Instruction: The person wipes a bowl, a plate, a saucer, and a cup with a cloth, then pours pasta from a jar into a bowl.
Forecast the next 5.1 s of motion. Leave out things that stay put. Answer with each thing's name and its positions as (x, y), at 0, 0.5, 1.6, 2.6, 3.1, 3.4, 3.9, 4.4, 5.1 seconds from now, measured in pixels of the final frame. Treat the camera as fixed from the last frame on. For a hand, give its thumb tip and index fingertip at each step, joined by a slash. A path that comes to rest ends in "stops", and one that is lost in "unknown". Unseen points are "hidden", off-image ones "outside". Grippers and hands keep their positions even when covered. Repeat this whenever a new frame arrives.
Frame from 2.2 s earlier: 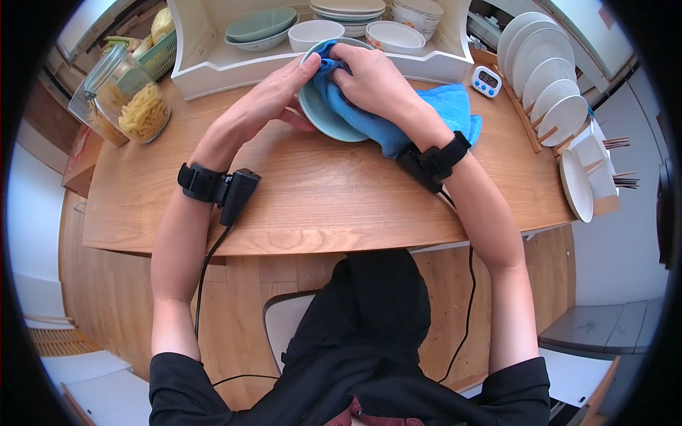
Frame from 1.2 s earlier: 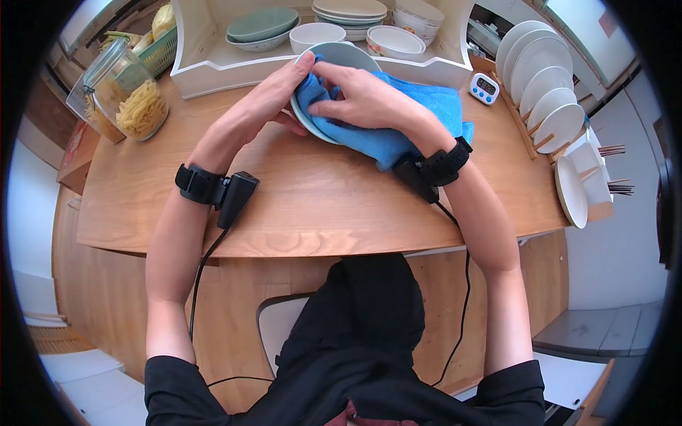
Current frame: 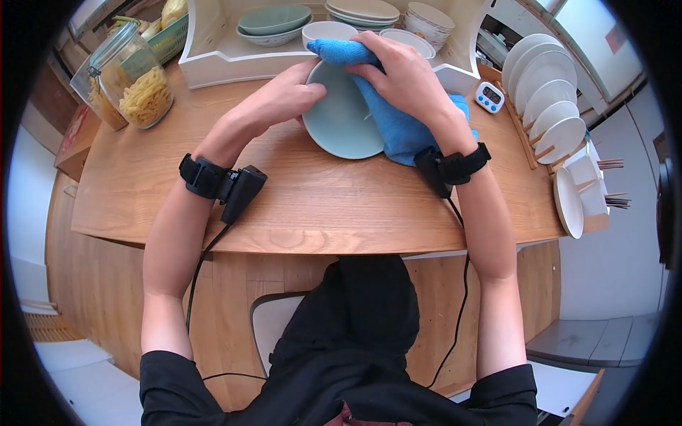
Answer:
light blue bowl: (347, 108) (344, 100) (330, 56) (342, 55) (333, 98) (347, 60) (338, 63) (346, 108) (354, 86)
blue cloth: (400, 115) (401, 118) (397, 119) (382, 120) (386, 130) (384, 120) (376, 119) (401, 127) (419, 125)
left hand: (320, 89)/(335, 71) (318, 89)/(336, 65) (292, 53)/(294, 37) (321, 73)/(323, 54) (299, 96)/(312, 78) (342, 72)/(329, 57) (308, 71)/(308, 41) (325, 88)/(325, 82) (328, 75)/(326, 72)
right hand: (357, 65)/(355, 41) (374, 74)/(380, 65) (381, 51)/(377, 55) (381, 56)/(376, 59) (373, 78)/(370, 68) (385, 59)/(383, 54) (380, 56)/(379, 52) (396, 46)/(382, 64) (432, 41)/(386, 65)

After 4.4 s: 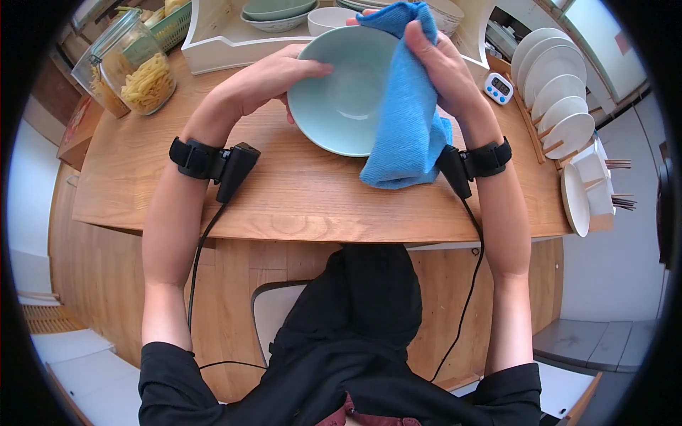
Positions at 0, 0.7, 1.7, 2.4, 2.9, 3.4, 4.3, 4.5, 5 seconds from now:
light blue bowl: (352, 92) (360, 69) (364, 74) (345, 78) (342, 49) (342, 91) (347, 67) (346, 84) (349, 47)
blue cloth: (408, 112) (428, 110) (405, 148) (396, 119) (386, 120) (399, 128) (390, 121) (398, 128) (376, 123)
left hand: (331, 71)/(330, 66) (333, 57)/(331, 56) (331, 61)/(334, 60) (332, 52)/(326, 66) (313, 44)/(320, 42) (320, 59)/(321, 77) (313, 58)/(316, 68) (322, 57)/(314, 91) (337, 50)/(333, 57)
right hand: (404, 28)/(390, 47) (442, 24)/(394, 48) (403, 38)/(375, 50) (374, 61)/(367, 35) (382, 43)/(381, 27) (372, 76)/(361, 36) (381, 65)/(376, 34) (376, 76)/(366, 40) (384, 53)/(387, 35)

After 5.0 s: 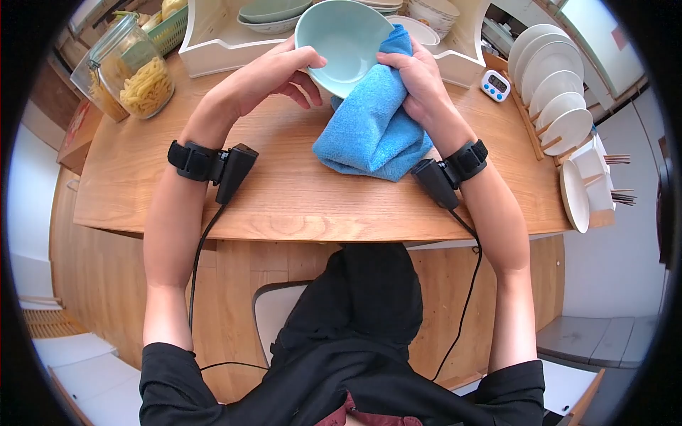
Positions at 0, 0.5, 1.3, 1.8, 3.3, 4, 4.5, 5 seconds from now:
light blue bowl: (343, 48) (331, 87) (332, 76) (329, 85) (337, 69) (336, 70) (340, 84) (349, 61)
blue cloth: (372, 122) (390, 131) (379, 128) (391, 125) (418, 78) (407, 74) (406, 87) (422, 98)
left hand: (331, 51)/(327, 58) (298, 71)/(289, 92) (301, 72)/(316, 54) (300, 68)/(305, 70) (296, 59)/(299, 64) (297, 59)/(305, 59) (300, 69)/(311, 68) (325, 30)/(328, 51)
right hand: (378, 53)/(381, 35) (368, 70)/(359, 38) (365, 63)/(359, 39) (364, 53)/(363, 34) (399, 19)/(389, 22) (381, 36)/(380, 27) (369, 65)/(367, 50) (384, 53)/(378, 39)

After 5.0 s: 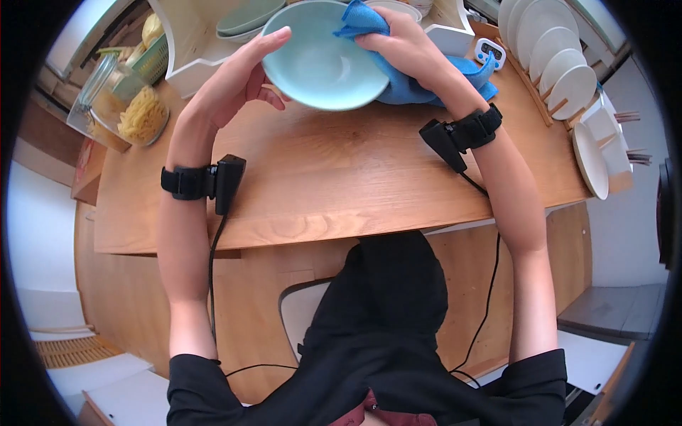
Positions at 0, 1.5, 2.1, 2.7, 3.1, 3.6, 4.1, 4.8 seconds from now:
light blue bowl: (326, 55) (312, 89) (236, 93) (193, 111) stops
blue cloth: (408, 79) (426, 82) (429, 92) (423, 92) (425, 92) (425, 93) (424, 91) (429, 87)
left hand: (287, 31)/(301, 50) (274, 60)/(280, 81) (203, 91)/(218, 105) (170, 123)/(175, 131) (172, 125)/(172, 140) (157, 101)/(153, 114) (215, 10)/(210, 27) (229, 29)/(229, 34)
right hand: (358, 40)/(351, 27) (365, 34)/(365, 21) (370, 61)/(367, 51) stops

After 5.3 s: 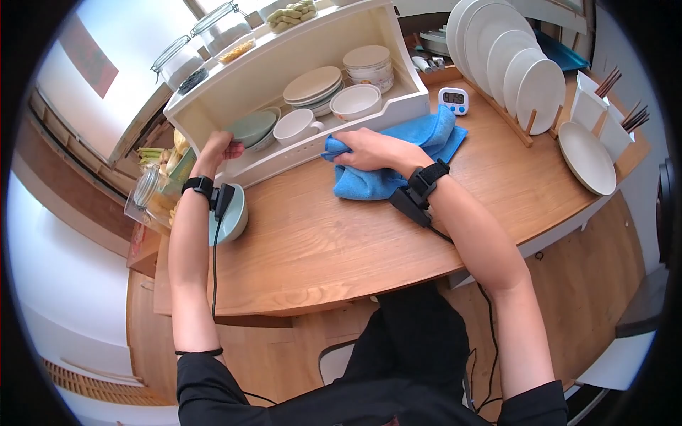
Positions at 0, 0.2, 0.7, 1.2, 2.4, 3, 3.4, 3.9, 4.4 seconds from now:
light blue bowl: (252, 129) (242, 114) (282, 132) (289, 146) (297, 142) (292, 145) (297, 146) (303, 157) (275, 150)
blue cloth: (392, 160) (393, 159) (360, 134) (349, 142) (344, 165) (343, 167) (349, 164) (352, 168) (329, 163)
left hand: (232, 136)/(238, 139) (227, 129)/(231, 132) (254, 162)/(256, 147) (256, 171)/(258, 153) (267, 170)/(271, 148) (266, 169)/(263, 147) (268, 177)/(264, 147) (269, 182)/(280, 167) (255, 168)/(269, 161)
right hand: (338, 162)/(336, 150) (333, 154)/(334, 144) (350, 75)/(339, 77) (343, 87)/(325, 94) (313, 138)/(314, 127) (304, 149)/(327, 152) (314, 149)/(334, 131) (312, 150)/(327, 125) (302, 129)/(310, 136)

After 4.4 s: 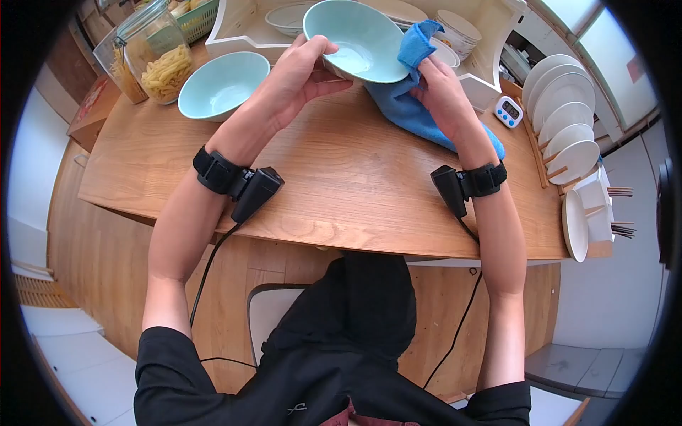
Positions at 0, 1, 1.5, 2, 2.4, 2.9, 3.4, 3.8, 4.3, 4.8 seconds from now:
light blue bowl: (358, 42) (385, 51) (373, 63) (382, 80) (366, 56) (378, 91) (375, 52) (373, 75) (377, 133) (382, 128)
blue cloth: (413, 94) (427, 107) (429, 113) (441, 116) (416, 114) (439, 122) (424, 111) (433, 120) (441, 126) (445, 99)
left hand: (335, 44)/(342, 48) (367, 47)/(365, 43) (346, 74)/(348, 67) (361, 65)/(360, 82) (349, 57)/(351, 65) (341, 77)/(346, 89) (367, 60)/(363, 65) (347, 80)/(351, 74) (344, 106)/(342, 110) (350, 97)/(350, 108)
right hand: (418, 44)/(403, 54) (413, 63)/(404, 67) (405, 70)/(405, 70) (411, 75)/(405, 75) (402, 71)/(396, 74) (407, 83)/(407, 83) (414, 63)/(406, 63) (411, 66)/(416, 68) (392, 98)/(399, 98) (421, 58)/(399, 62)

